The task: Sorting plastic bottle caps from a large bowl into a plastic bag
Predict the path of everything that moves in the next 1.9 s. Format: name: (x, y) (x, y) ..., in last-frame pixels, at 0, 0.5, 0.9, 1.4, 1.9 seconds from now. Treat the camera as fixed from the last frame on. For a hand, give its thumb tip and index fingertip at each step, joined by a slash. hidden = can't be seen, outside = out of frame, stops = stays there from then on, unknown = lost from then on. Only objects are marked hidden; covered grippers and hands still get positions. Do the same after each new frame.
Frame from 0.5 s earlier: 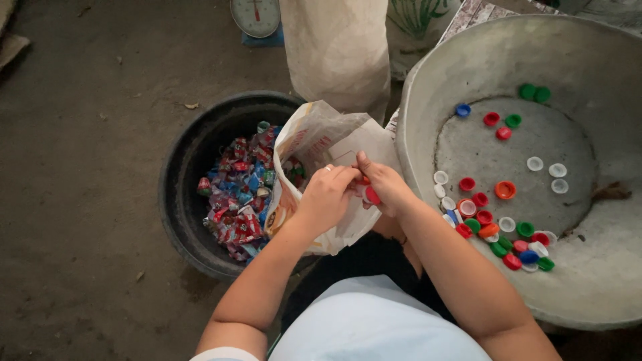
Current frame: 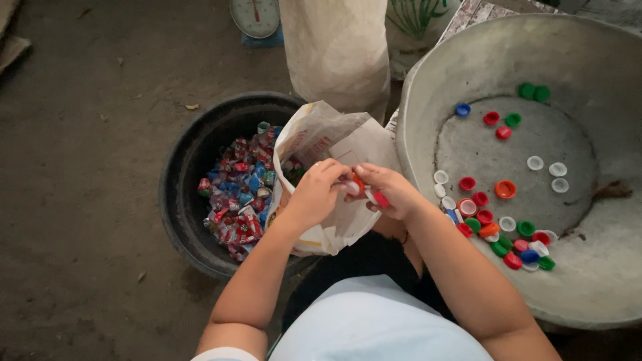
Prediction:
white bottle cap: (352, 188) (352, 187) (340, 172) hidden hidden
left hand: (349, 187)/(351, 181) (350, 185)/(352, 181) (335, 177)/(335, 172) (306, 196)/(305, 170) (367, 207)/(366, 185)
right hand: (356, 166)/(349, 172) (355, 169)/(345, 168) (363, 166)/(355, 166) (357, 178)/(365, 195) (361, 157)/(350, 174)

